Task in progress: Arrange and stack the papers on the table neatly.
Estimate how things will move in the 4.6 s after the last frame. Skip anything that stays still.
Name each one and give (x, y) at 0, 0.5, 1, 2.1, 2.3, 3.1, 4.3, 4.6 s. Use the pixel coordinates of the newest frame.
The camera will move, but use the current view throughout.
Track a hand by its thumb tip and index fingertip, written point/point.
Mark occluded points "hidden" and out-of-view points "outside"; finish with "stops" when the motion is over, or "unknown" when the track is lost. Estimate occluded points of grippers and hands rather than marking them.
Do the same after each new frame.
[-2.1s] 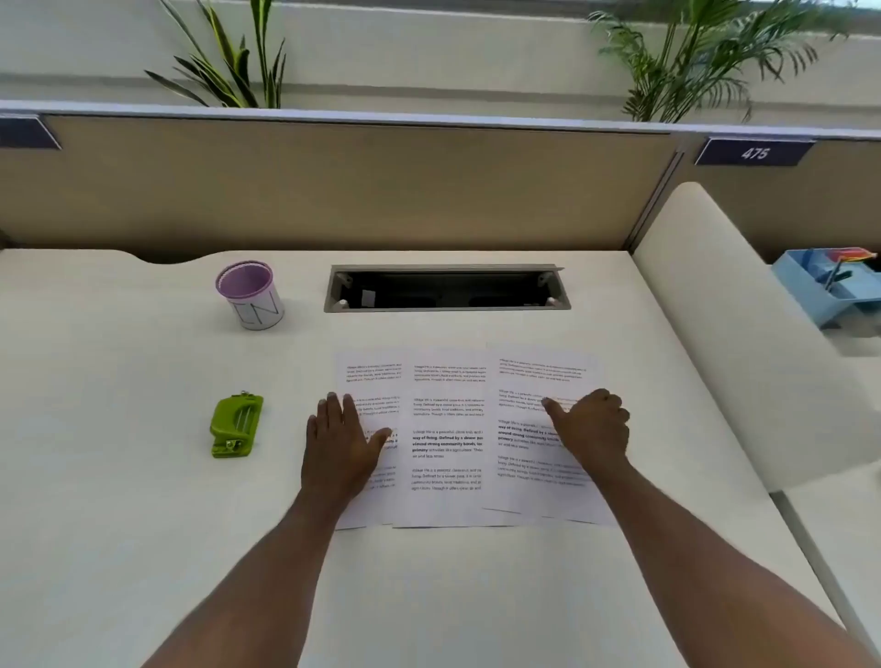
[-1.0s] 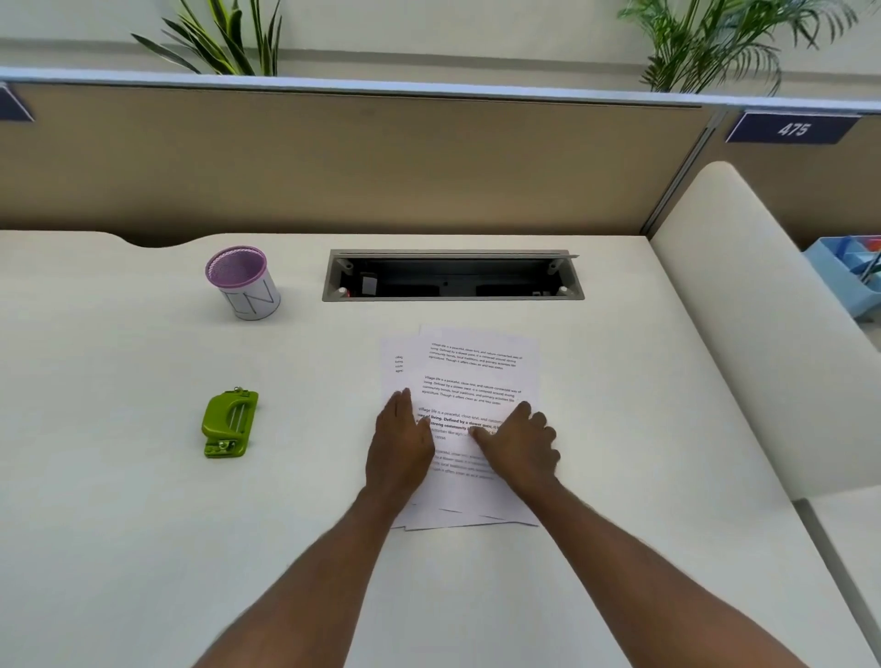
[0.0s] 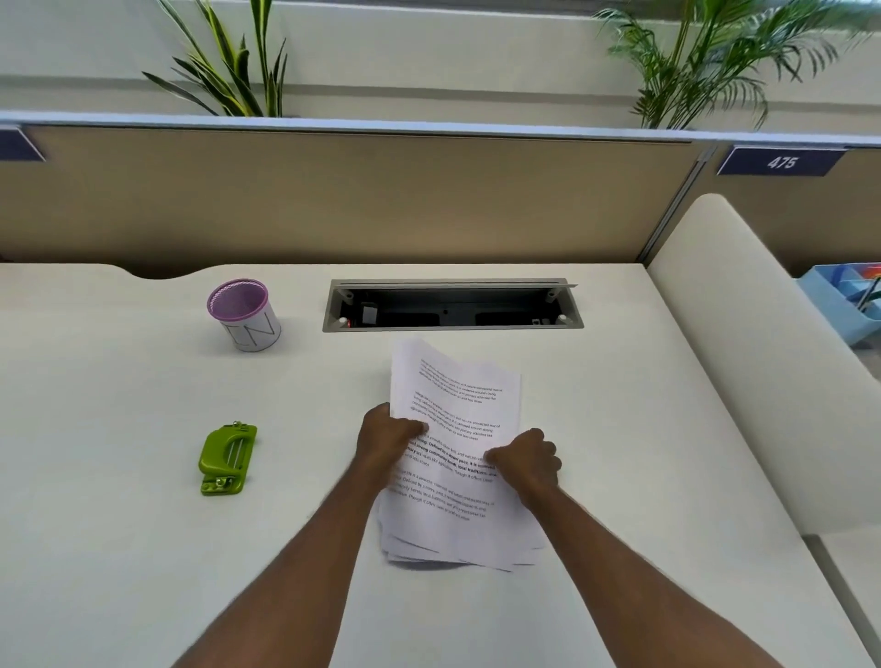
stack of printed papers: (456, 452) (466, 317) (469, 319) (461, 349) (459, 345) (454, 349) (477, 371) (477, 363)
left hand: (428, 431)/(421, 417) (419, 329)/(414, 316) (411, 349)/(405, 364) (417, 374)/(412, 370) (397, 324)/(390, 322) (405, 296)/(385, 313) (396, 385)/(388, 377) (387, 365)/(385, 361)
right hand: (485, 456)/(524, 446) (513, 356)/(509, 333) (501, 360)/(502, 369) (515, 382)/(500, 385) (527, 354)/(514, 369) (537, 337)/(536, 347) (551, 369)/(548, 360) (566, 345)/(557, 357)

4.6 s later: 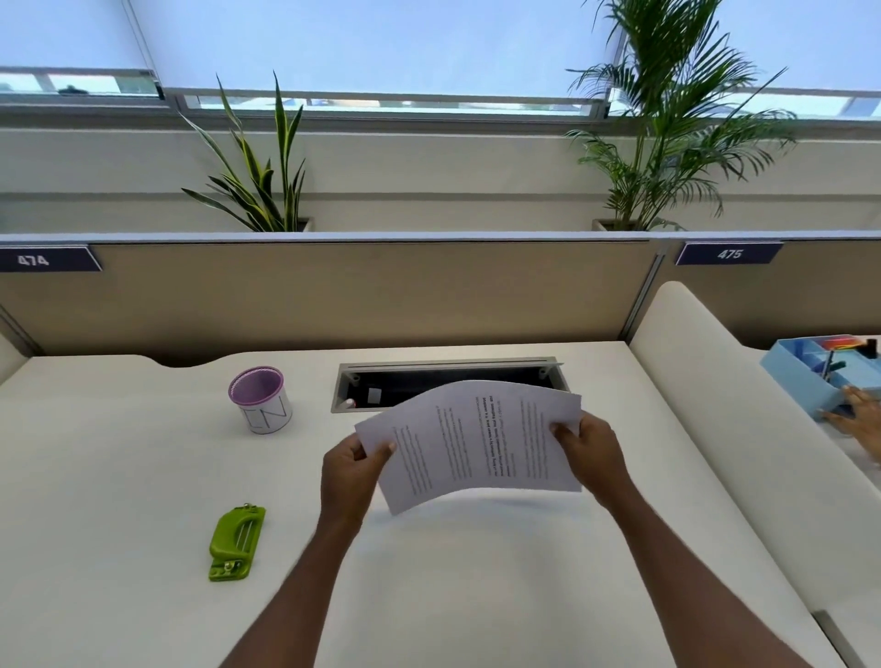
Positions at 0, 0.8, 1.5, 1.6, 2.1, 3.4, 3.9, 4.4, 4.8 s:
stack of printed papers: (474, 439) (470, 413) (464, 435) (464, 434) (474, 412) (462, 379) (464, 423) (469, 436) (485, 413)
left hand: (391, 443)/(390, 440) (431, 395)/(434, 402) (422, 435)/(420, 439) (425, 430)/(423, 434) (423, 404)/(417, 405) (386, 368)/(385, 370) (403, 454)/(392, 448) (406, 467)/(394, 459) (389, 406)/(387, 401)
right hand: (552, 420)/(546, 432) (534, 356)/(542, 359) (505, 433)/(502, 429) (512, 431)/(507, 429) (525, 398)/(518, 406) (570, 370)/(565, 367) (539, 404)/(538, 410) (538, 443)/(531, 433) (556, 367)/(547, 375)

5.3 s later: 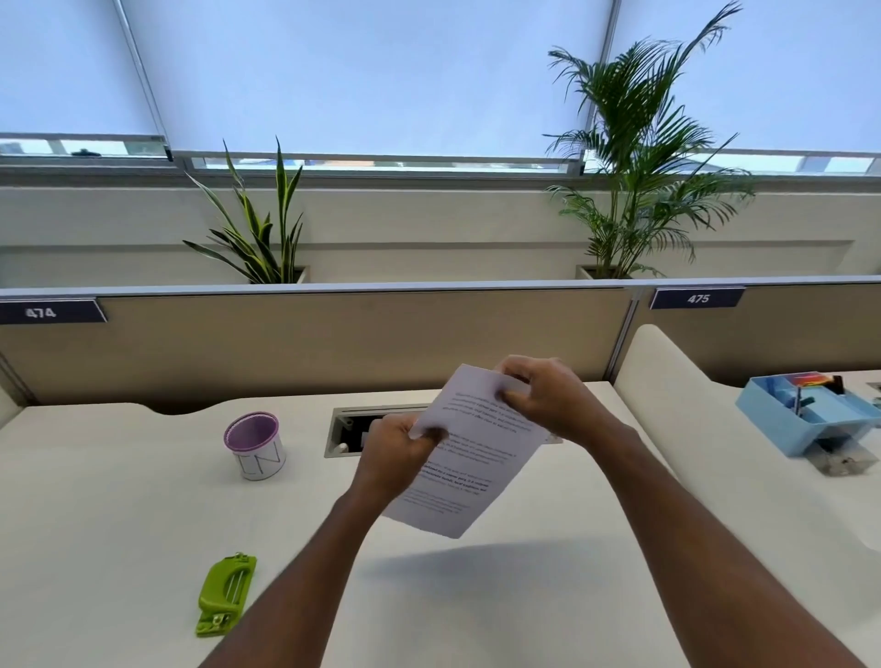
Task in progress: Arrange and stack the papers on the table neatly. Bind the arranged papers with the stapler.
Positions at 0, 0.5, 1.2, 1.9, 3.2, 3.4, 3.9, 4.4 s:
stack of printed papers: (465, 452) (450, 431) (458, 467) (463, 520) (472, 553) stops
green hole punch (stapler): (226, 594) (226, 594) (226, 594) (226, 594) (241, 577) (243, 576) (334, 539) (384, 535)
left hand: (442, 427)/(428, 450) (410, 417)/(414, 422) (418, 463)/(419, 466) (416, 512)/(410, 487) (238, 565)/(216, 591) (240, 573)/(224, 590) (332, 531)/(319, 546) (385, 527)/(371, 539)
right hand: (497, 392)/(493, 390) (513, 409)/(510, 401) (500, 463)/(494, 468) (518, 528)/(502, 515) (523, 558)/(519, 551) stops

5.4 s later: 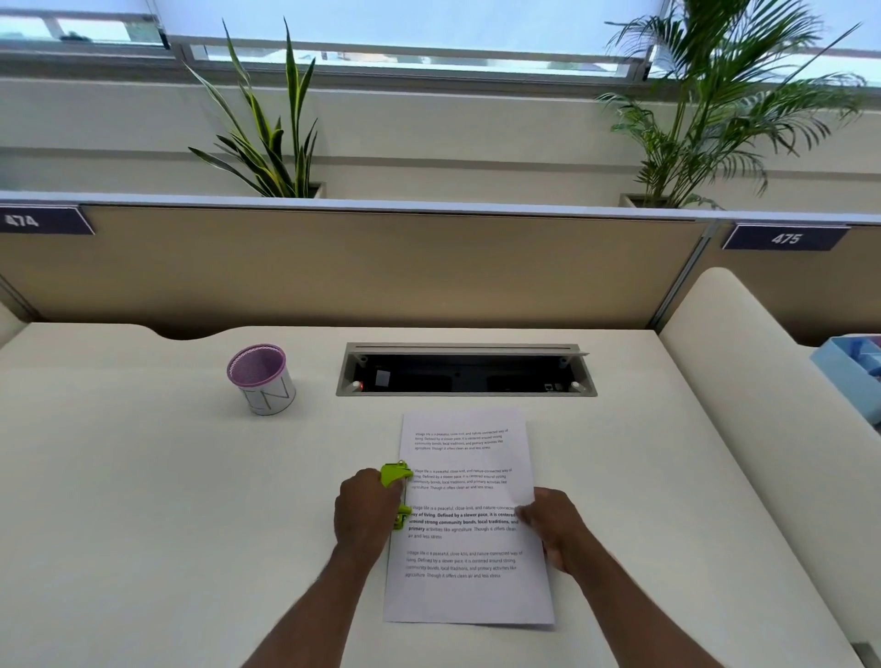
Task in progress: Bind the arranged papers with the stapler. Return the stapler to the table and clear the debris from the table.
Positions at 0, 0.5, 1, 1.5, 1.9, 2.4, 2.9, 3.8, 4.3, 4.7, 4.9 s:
stack of printed papers: (467, 511) (464, 513) (464, 512) (466, 511) (495, 507) (554, 482) (597, 490) (596, 486) (602, 480) stops
left hand: (399, 478)/(388, 498) (408, 483)/(376, 505) (407, 483)/(382, 499) (406, 480)/(379, 495) (407, 481)/(379, 491) (503, 467)/(496, 488) (546, 473)/(541, 480) (522, 470)/(505, 455) (413, 468)/(408, 455) (396, 478)/(386, 498) (394, 475)/(383, 494)
right hand: (520, 519)/(505, 508) (518, 520)/(503, 507) (517, 518)/(504, 508) (517, 518)/(509, 511) (548, 514)/(539, 504) (609, 498)/(594, 486) (657, 483)/(648, 468) (593, 477)/(617, 458) (473, 491)/(487, 468) (458, 501)/(472, 479) (460, 500)/(475, 479)

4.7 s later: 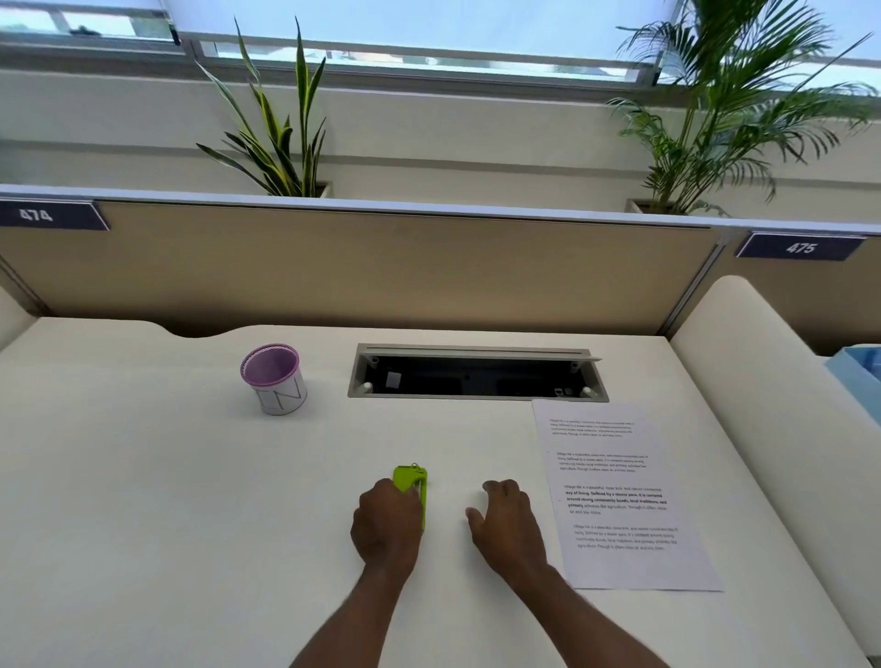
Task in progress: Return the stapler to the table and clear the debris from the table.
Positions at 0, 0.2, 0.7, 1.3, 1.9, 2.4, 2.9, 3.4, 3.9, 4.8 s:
green hole punch (stapler): (410, 493) (410, 490) (412, 486) (260, 489) (251, 494) stops
left hand: (410, 482)/(400, 502) (408, 479)/(397, 497) (412, 476)/(399, 495) (258, 482)/(243, 501) (388, 512)/(392, 494) (394, 522)/(401, 507) (406, 511)/(405, 529) (400, 508)/(400, 519) (246, 372)/(258, 388) (263, 355)/(257, 351)
right hand: (472, 506)/(485, 484) (474, 505)/(488, 484) (475, 507)/(489, 485) (475, 508)/(489, 489) (428, 482)/(428, 468) (422, 468)/(424, 488) (448, 482)/(449, 492) (435, 502)/(436, 515) (298, 376)/(301, 383) (270, 337)/(290, 344)

